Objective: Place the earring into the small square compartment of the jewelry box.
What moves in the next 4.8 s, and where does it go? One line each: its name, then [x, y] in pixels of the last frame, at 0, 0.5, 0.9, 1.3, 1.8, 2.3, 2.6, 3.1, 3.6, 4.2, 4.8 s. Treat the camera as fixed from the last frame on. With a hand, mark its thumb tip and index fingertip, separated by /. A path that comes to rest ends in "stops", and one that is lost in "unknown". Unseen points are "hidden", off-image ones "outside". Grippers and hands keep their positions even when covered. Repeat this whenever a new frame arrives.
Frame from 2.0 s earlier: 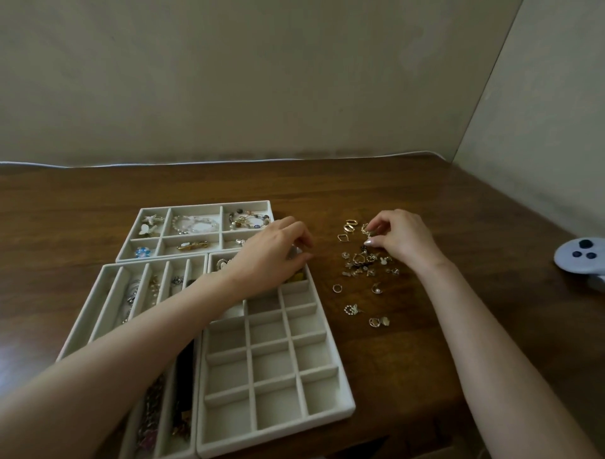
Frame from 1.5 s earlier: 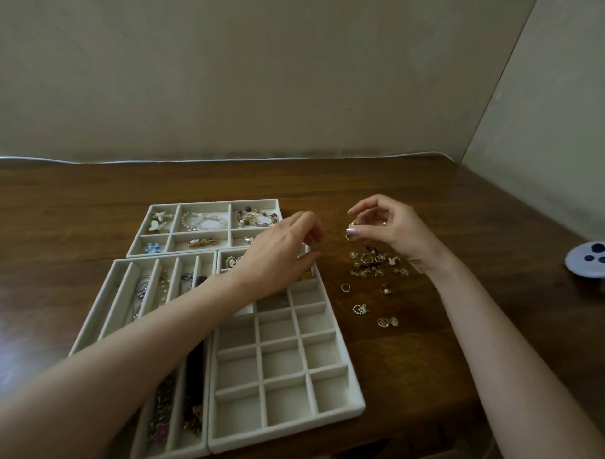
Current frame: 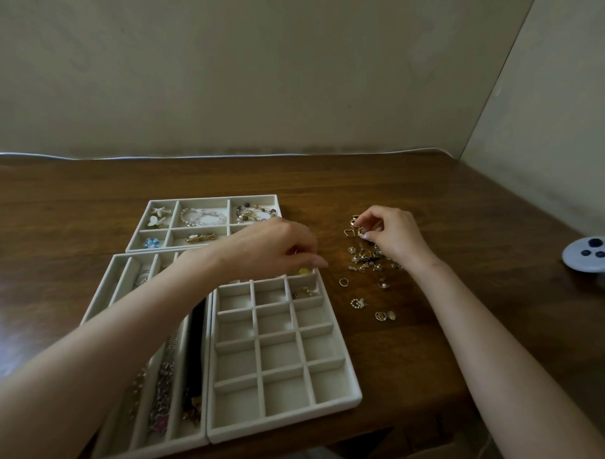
textured gold hoop earring: [361, 231] [357, 233] [345, 221] [331, 239] [309, 280] [301, 286] stops
left hand: [330, 262]/[311, 266] [322, 243]/[316, 242] [322, 242]/[323, 234] [325, 243]/[325, 231] [314, 286]/[315, 277] [316, 271]/[313, 270] [310, 290]/[316, 287] [321, 263]/[326, 255] [318, 245]/[320, 240] [317, 244]/[318, 241] [320, 243]/[322, 237]
right hand: [364, 234]/[355, 223] [353, 238]/[348, 224] [351, 225]/[348, 205] [340, 243]/[329, 222] [352, 214]/[346, 211] [359, 212]/[352, 210] [368, 206]/[361, 203] [370, 219]/[361, 203] [361, 228]/[353, 222] [356, 228]/[352, 219] [355, 227]/[350, 220]

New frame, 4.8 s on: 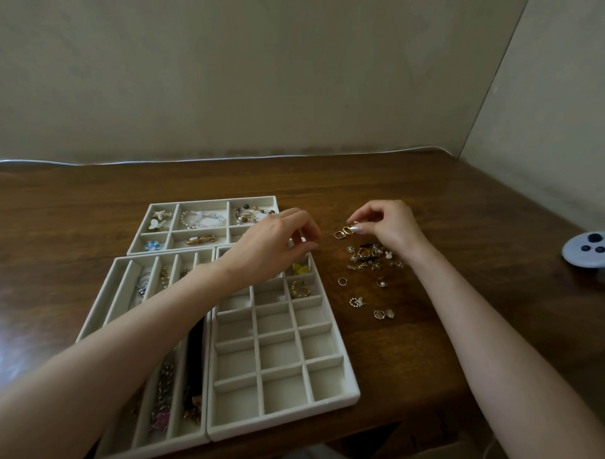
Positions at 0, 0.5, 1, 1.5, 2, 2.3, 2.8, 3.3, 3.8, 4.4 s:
gold oval hoop earring: [347, 231] [315, 233] [281, 284] [274, 296] stops
gold oval hoop earring: hidden hidden [346, 232] [343, 220] [297, 244] [286, 251] [267, 298] [261, 298] stops
left hand: [318, 243]/[320, 237] [315, 238]/[309, 231] [291, 274]/[286, 278] [288, 277]/[277, 267] [304, 255]/[295, 238] [287, 251]/[291, 248] [282, 289]/[273, 286] [285, 255]/[280, 252] [288, 246]/[288, 244] [287, 244]/[289, 242]
right hand: [353, 227]/[348, 220] [323, 235]/[317, 225] [346, 230]/[347, 223] [345, 222]/[346, 217] [303, 252]/[301, 240] [327, 223]/[321, 220] [355, 212]/[350, 210] [351, 221]/[346, 218] [334, 235]/[335, 232] [351, 238]/[351, 229]

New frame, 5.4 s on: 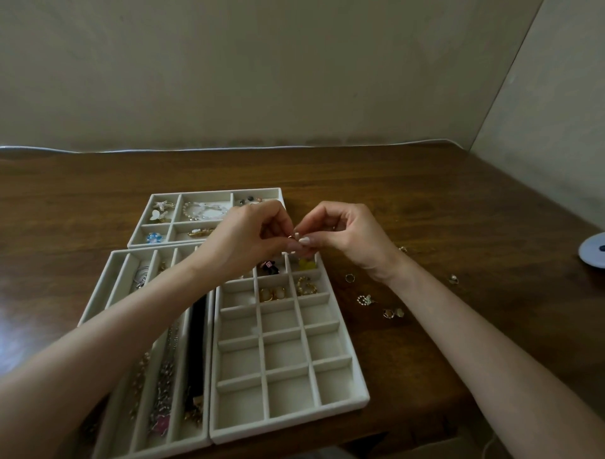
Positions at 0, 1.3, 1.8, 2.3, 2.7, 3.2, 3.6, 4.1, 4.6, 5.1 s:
thin angular hoop earring: [294, 236] [242, 297] [241, 301] [247, 300] stops
thin angular hoop earring: hidden hidden hidden hidden hidden [370, 246] [368, 248] [308, 238] [282, 237] [230, 292]
left hand: [301, 246]/[291, 234] [254, 290]/[248, 289] [253, 291]/[247, 296] [255, 273]/[256, 273] [286, 230]/[282, 233] [288, 235]/[287, 236] [288, 233]/[290, 235] [314, 249]/[302, 232] [281, 235]/[282, 233] [246, 288]/[242, 288]
right hand: [302, 242]/[297, 231] [354, 210]/[349, 207] [354, 211]/[348, 209] [368, 221]/[362, 218] [381, 250]/[366, 243] [371, 242]/[368, 232] [364, 249]/[367, 242] [318, 239]/[316, 233] [342, 213]/[337, 211] [352, 211]/[348, 210]

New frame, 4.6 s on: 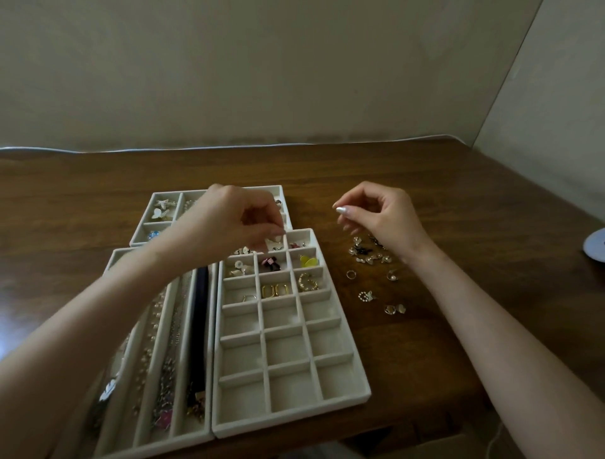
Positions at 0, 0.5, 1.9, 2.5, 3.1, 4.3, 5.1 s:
thin angular hoop earring: [283, 234] [231, 289] [234, 299] stops
black bow earring: hidden [360, 249] [357, 236] [313, 247] [316, 316] stops
black bow earring: hidden hidden [380, 242] [380, 242] [380, 242] [354, 222] [320, 247]
left hand: [282, 232]/[282, 230] [247, 286]/[243, 285] [296, 236]/[297, 236] [318, 259]/[312, 229] [330, 278]/[334, 272] [313, 250]/[320, 247] [329, 260]/[317, 240]
right hand: [343, 210]/[338, 208] [353, 208]/[349, 207] [352, 228]/[352, 226] [313, 240]/[313, 239] [359, 218]/[356, 218] [354, 217]/[356, 217] [321, 226]/[319, 238]

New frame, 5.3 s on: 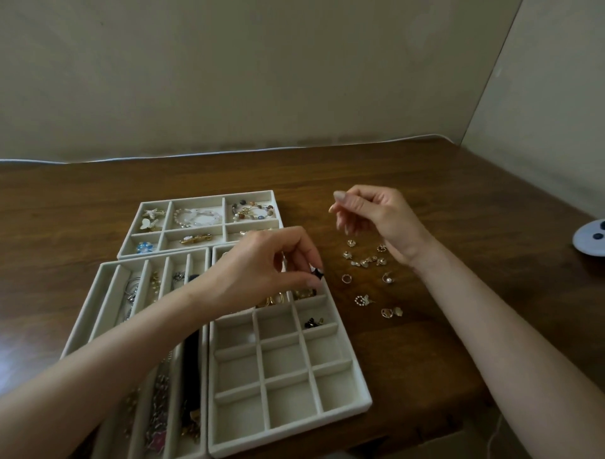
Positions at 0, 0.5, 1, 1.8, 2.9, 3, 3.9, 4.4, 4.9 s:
black bow earring: [317, 274] [315, 318] stops
gold and white drop earring: [394, 250] [394, 250] [394, 250] [394, 250] [319, 235] [306, 248] [288, 324] [267, 334] [267, 334]
gold and white drop earring: [355, 263] [355, 263] [355, 263] [355, 263] [355, 263] [355, 263] [357, 263] [327, 243] [276, 314]
left hand: [327, 284]/[322, 267] [326, 294]/[327, 279] [313, 266]/[318, 264] [308, 256]/[312, 255] [318, 262]/[310, 233] [320, 265]/[312, 232] [300, 321]/[301, 308] [308, 265]/[301, 253] [265, 209]/[268, 207]
right hand: [336, 197]/[331, 214] [340, 195]/[336, 212] [344, 196]/[342, 211] [370, 226]/[365, 226] [327, 238]/[329, 234] [313, 249]/[314, 244] [350, 264]/[349, 256] [330, 248]/[327, 240] [283, 301]/[274, 289]

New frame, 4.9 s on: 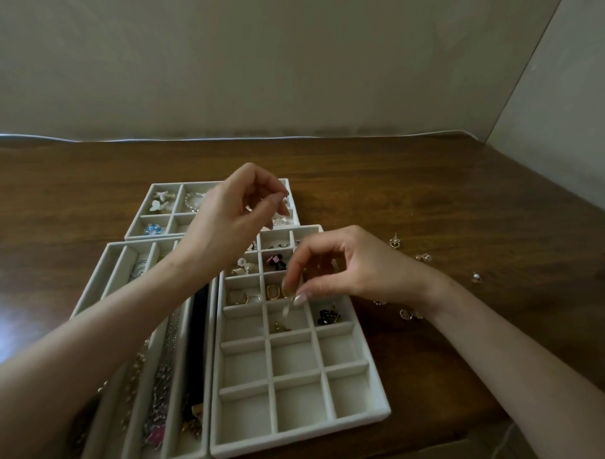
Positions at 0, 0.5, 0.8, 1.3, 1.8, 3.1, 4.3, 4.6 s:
gold and white drop earring: [287, 308] [286, 324] stops
small gold pearl stud earring: [369, 238] [369, 238] [368, 237] [366, 220] [369, 234] [311, 238] [254, 332] [254, 332]
small gold pearl stud earring: [367, 252] [367, 252] [367, 252] [367, 252] [367, 252] [367, 252] [358, 238] [335, 240]
left hand: [281, 195]/[285, 193] [285, 202]/[292, 200] [286, 202]/[293, 200] [285, 205]/[294, 202] [287, 207]/[294, 205] [313, 237]/[313, 227] [295, 244]/[293, 243] [339, 255]/[328, 233]
right hand: [296, 295]/[287, 281] [388, 205]/[381, 198] [366, 234]/[364, 230] [367, 221]/[367, 219] [370, 235]/[367, 229] [362, 233]/[363, 225] [354, 233]/[355, 231] [340, 231]/[339, 231]

